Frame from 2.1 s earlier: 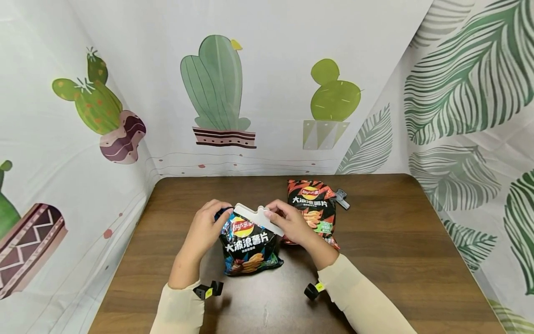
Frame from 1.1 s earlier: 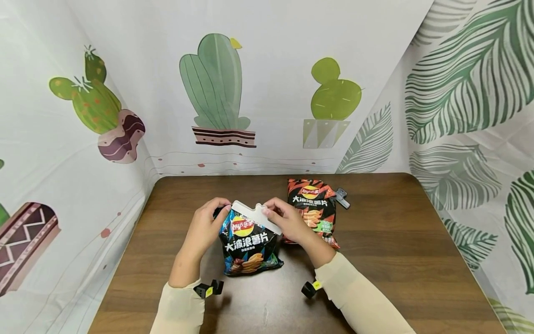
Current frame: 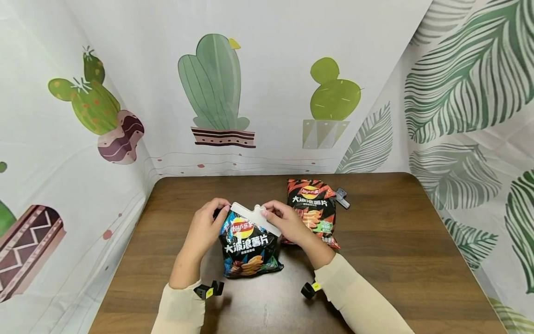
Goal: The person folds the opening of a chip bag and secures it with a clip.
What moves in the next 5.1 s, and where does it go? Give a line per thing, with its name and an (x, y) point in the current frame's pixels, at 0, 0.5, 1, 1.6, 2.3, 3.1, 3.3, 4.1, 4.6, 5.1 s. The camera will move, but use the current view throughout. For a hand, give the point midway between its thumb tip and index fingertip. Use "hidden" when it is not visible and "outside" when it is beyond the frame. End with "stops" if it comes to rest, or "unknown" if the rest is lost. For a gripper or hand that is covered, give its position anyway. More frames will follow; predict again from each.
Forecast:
blue and black chip bag: (249, 244) (249, 244) (249, 243) (248, 241) (247, 241) (242, 237) (241, 236) (238, 231) (236, 228) (235, 227)
white bag clip: (256, 218) (257, 218) (258, 217) (260, 216) (260, 216) (253, 211) (251, 209) (248, 205) (248, 203) (247, 201)
left hand: (230, 207) (230, 206) (220, 199) (228, 213) (229, 217) (220, 214) (218, 214) (211, 212) (213, 208) (214, 212)
right hand: (264, 212) (265, 212) (266, 211) (268, 209) (268, 209) (266, 213) (265, 218) (258, 237) (256, 235) (255, 232)

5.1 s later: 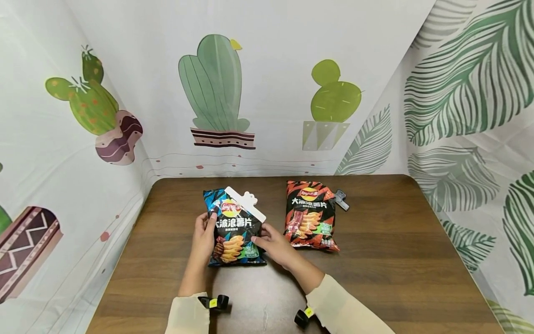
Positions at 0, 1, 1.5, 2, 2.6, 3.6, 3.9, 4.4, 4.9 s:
right hand: (254, 233) (253, 233) (251, 233) (251, 234) (252, 234) (251, 234) (252, 234) (255, 229) (260, 223)

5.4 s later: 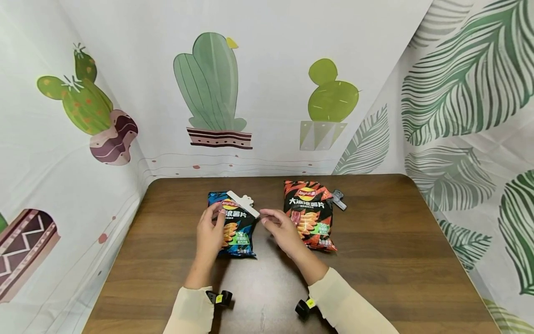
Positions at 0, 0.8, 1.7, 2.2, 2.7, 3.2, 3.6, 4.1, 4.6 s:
left hand: (224, 207) (243, 210) (262, 217) (271, 222) (278, 227) (282, 230) (284, 231) stops
right hand: (262, 217) (276, 211) (294, 202) (307, 200) (319, 199) (329, 200) (335, 201) stops

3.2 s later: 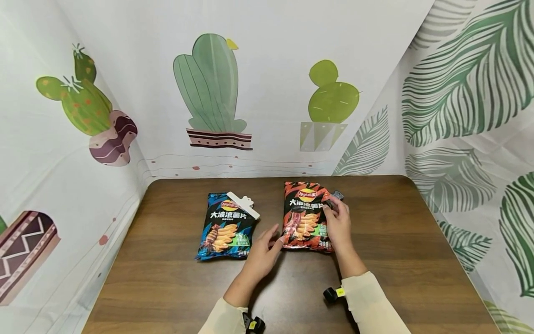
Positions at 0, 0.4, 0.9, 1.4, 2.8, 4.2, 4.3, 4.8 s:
red and black chip bag: (307, 215) (307, 215) (308, 216) (308, 214) (302, 214) (294, 216) (294, 217) (292, 222)
left hand: (282, 231) (285, 233) (285, 234) (286, 235) (274, 223) (266, 195) (265, 192) (268, 186)
right hand: (329, 201) (335, 202) (334, 206) (334, 206) (330, 198) (320, 196) (318, 196) (314, 199)

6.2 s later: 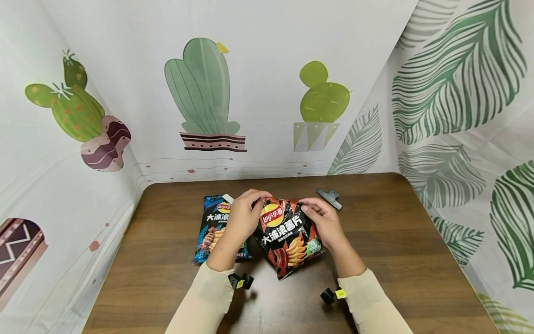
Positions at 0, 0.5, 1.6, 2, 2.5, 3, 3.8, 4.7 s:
red and black chip bag: (285, 234) (286, 236) (280, 238) (280, 238) (278, 239) (276, 239) stops
right hand: (303, 205) (302, 209) (298, 212) (298, 212) (298, 214) (297, 216) (297, 217) (303, 211)

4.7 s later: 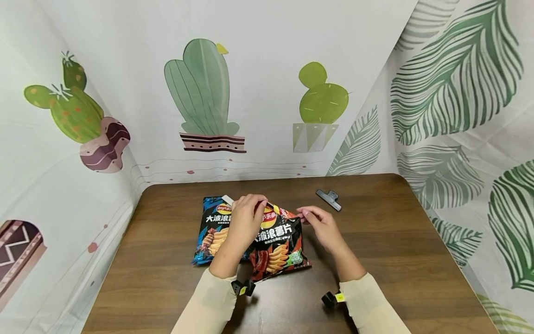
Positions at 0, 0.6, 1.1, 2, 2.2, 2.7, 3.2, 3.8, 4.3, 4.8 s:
right hand: (303, 212) (309, 208) (317, 205) (328, 197) (329, 197) (335, 197) stops

